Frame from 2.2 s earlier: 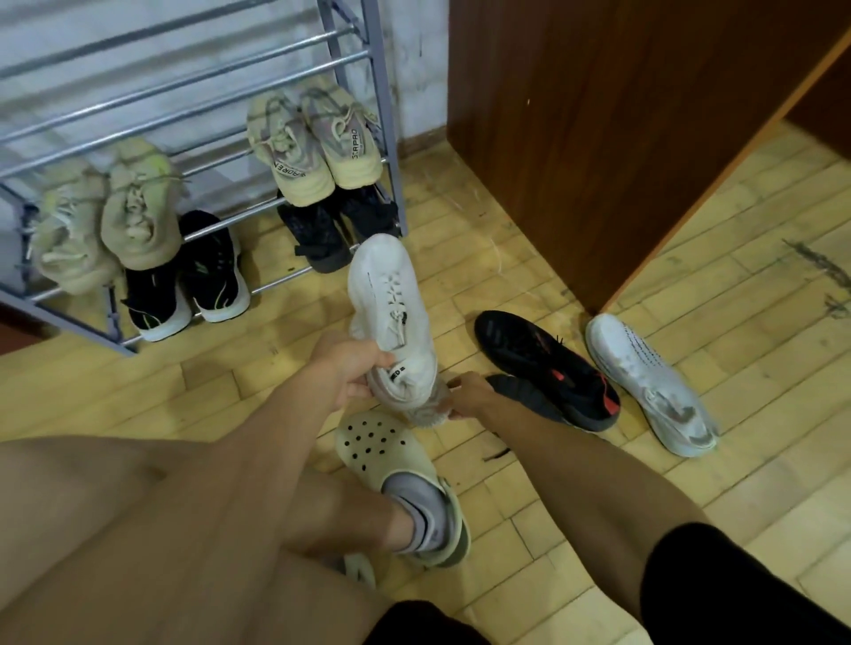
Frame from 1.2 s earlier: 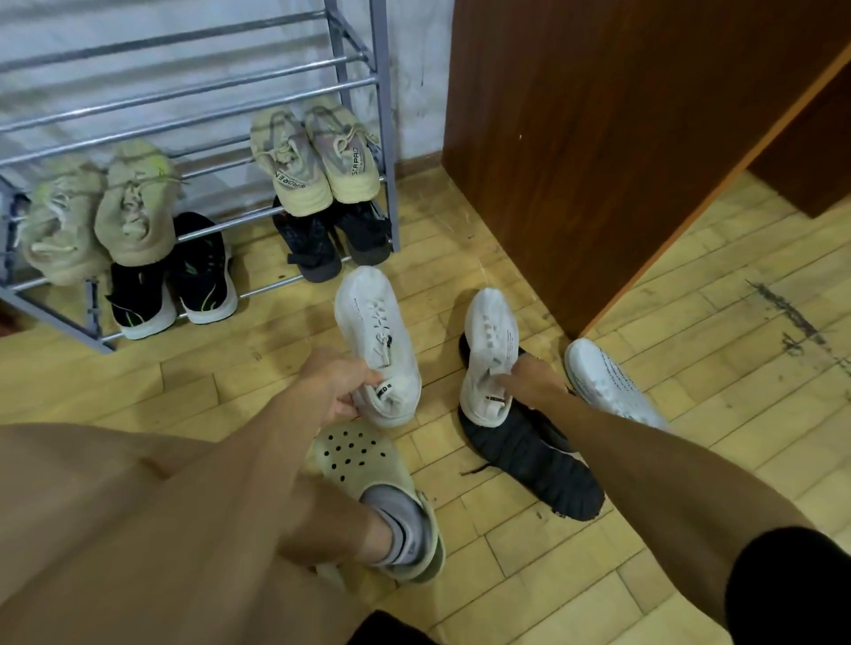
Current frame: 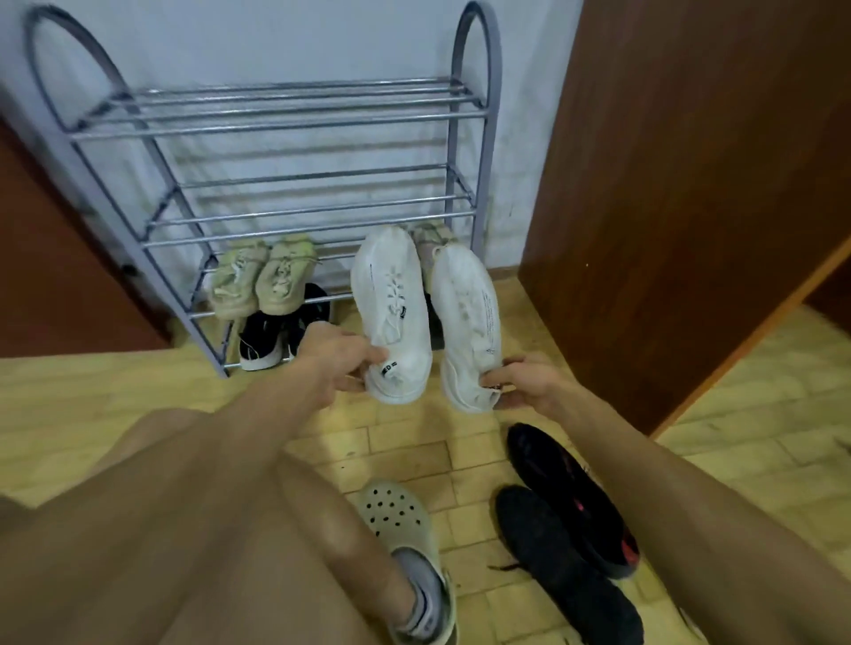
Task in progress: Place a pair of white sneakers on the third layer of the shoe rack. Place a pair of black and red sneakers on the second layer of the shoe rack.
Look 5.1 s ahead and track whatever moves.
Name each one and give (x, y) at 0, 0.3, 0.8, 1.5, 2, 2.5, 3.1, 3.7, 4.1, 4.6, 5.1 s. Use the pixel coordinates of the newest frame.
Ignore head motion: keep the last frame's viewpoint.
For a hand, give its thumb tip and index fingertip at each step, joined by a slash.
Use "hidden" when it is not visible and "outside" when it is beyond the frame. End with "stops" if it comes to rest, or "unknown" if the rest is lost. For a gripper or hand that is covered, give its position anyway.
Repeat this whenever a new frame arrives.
white sneaker with black logo: (392, 315) (364, 250) (373, 190) (383, 191) stops
white sneaker with black logo: (467, 326) (436, 254) (426, 181) (431, 183) stops
black and red sneaker: (572, 497) (572, 497) (572, 497) (572, 497) (572, 497) (572, 497) (566, 481) (568, 485) (494, 398) (281, 195) outside
left hand: (388, 357)/(377, 353) (359, 280)/(342, 272) (371, 190)/(356, 188) (375, 191)/(364, 199) (502, 332)/(489, 338) (575, 528)/(563, 520) (510, 502)/(501, 490) (514, 504)/(504, 497) (490, 415)/(468, 411) (303, 288)/(295, 267) outside
right hand: (478, 385)/(482, 373) (453, 297)/(458, 290) (436, 188)/(447, 189) (453, 201)/(456, 199) (538, 341)/(535, 341) (635, 538)/(634, 546) (600, 547)/(619, 540) (569, 520)/(586, 523) (502, 442)/(509, 445) (329, 288)/(328, 261) outside

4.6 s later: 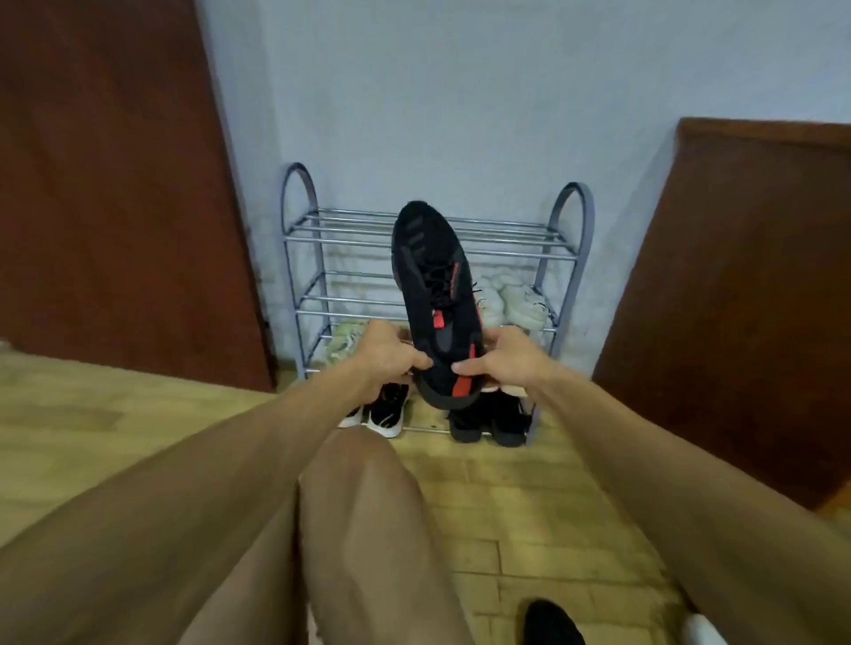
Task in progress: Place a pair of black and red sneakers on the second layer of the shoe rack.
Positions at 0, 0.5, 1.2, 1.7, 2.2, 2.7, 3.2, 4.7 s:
black and red sneaker: (437, 305) (252, 341) (211, 611) (181, 612) (199, 600) (269, 474) (387, 382) (409, 294)
black and red sneaker: hidden outside outside outside outside (136, 542) (280, 385) (356, 293)
left hand: (431, 368)/(429, 351) (163, 386)/(168, 380) outside outside outside (113, 582)/(112, 588) (261, 408)/(257, 413) (343, 294)/(337, 295)
right hand: (450, 371)/(451, 351) (198, 403)/(209, 387) outside outside (195, 612)/(200, 607) (274, 474)/(271, 453) (389, 386)/(394, 383) (412, 298)/(417, 304)

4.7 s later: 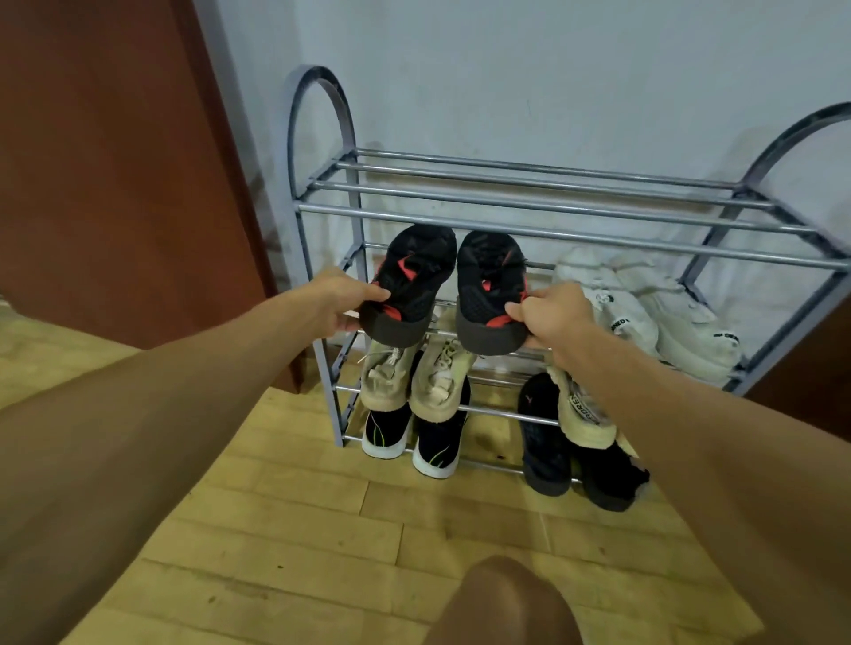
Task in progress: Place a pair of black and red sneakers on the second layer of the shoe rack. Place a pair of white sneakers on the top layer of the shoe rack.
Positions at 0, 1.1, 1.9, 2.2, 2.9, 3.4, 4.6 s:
white sneaker with green heel tag: outside outside outside outside outside (316, 418) outside
left hand: (390, 297)/(381, 297) outside outside outside outside (222, 635)/(249, 644) outside
right hand: (502, 309)/(508, 316) outside outside outside outside (315, 562)/(338, 516) outside

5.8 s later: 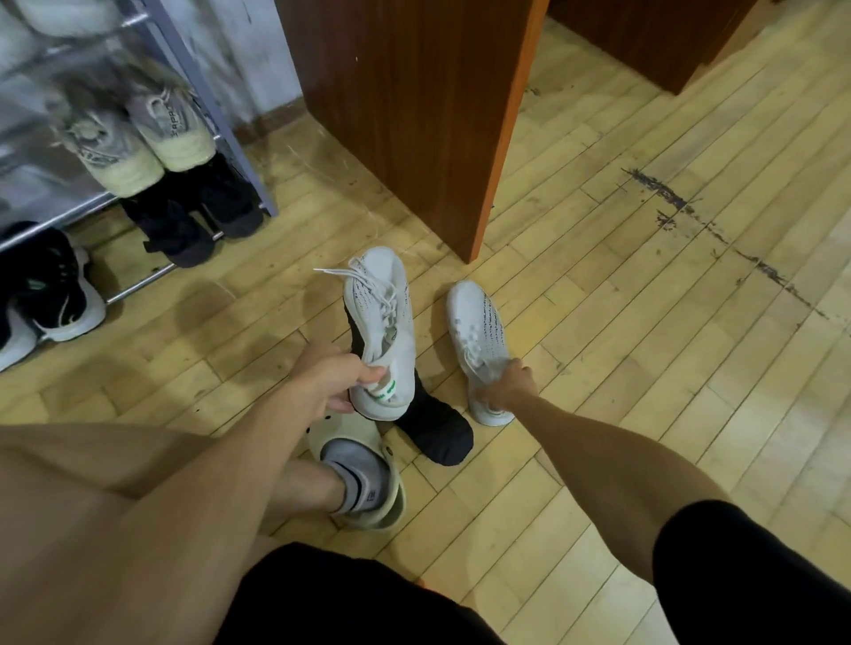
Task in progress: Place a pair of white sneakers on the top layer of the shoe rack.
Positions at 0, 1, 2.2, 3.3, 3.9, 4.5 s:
white sneaker with green heel tag: (380, 332) (327, 316) outside outside outside outside
white sneaker with green heel tag: (480, 351) (428, 297) outside outside outside outside
left hand: (385, 373)/(369, 370) (336, 364)/(322, 356) outside outside outside (62, 51)/(65, 96)
right hand: (475, 392)/(509, 368) (438, 345)/(466, 337) outside outside outside (218, 3)/(230, 21)

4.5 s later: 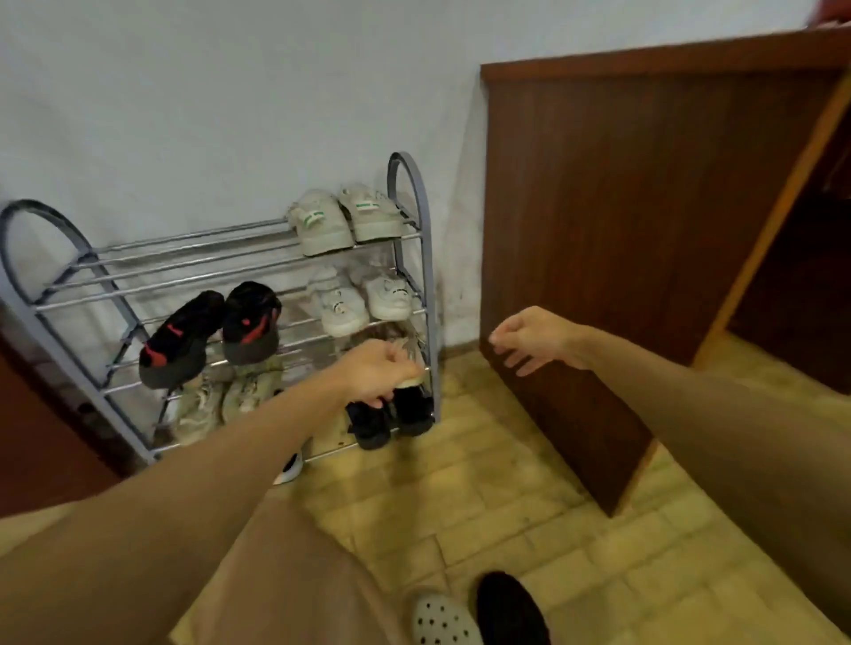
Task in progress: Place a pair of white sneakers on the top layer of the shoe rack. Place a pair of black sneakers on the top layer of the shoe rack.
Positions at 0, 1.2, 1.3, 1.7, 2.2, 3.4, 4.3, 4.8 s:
black sneaker with grey mesh: (511, 610) (549, 642) (542, 629) (515, 614) (530, 600) (243, 385) outside outside
left hand: (423, 364)/(411, 380) (492, 603)/(497, 562) (491, 600)/(497, 566) (469, 612)/(466, 598) (463, 601)/(458, 582) (296, 409)/(289, 415) outside outside
right hand: (492, 340)/(490, 342) outside outside/(573, 624) outside/(544, 612) outside/(563, 628) (307, 428)/(304, 406) outside outside

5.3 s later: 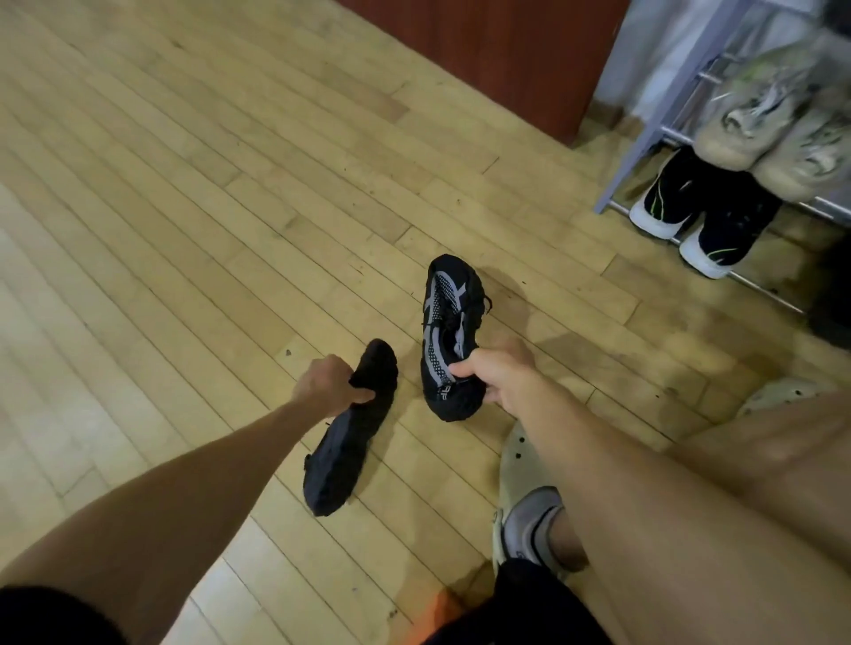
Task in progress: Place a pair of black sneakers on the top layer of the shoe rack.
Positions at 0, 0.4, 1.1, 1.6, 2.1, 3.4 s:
black sneaker with grey mesh: (452, 338) (484, 332) (473, 355) (464, 366) (467, 319) outside
black sneaker with grey mesh: (350, 427) (402, 427) (409, 420) (418, 444) (387, 402) hidden
left hand: (370, 391)/(349, 389) (412, 371)/(425, 369) (382, 445)/(364, 419) (397, 480)/(388, 463) (403, 428)/(394, 422) outside
right hand: (448, 375)/(460, 362) (475, 365)/(492, 356) (477, 385)/(496, 374) (471, 400)/(490, 384) (483, 367)/(490, 346) outside

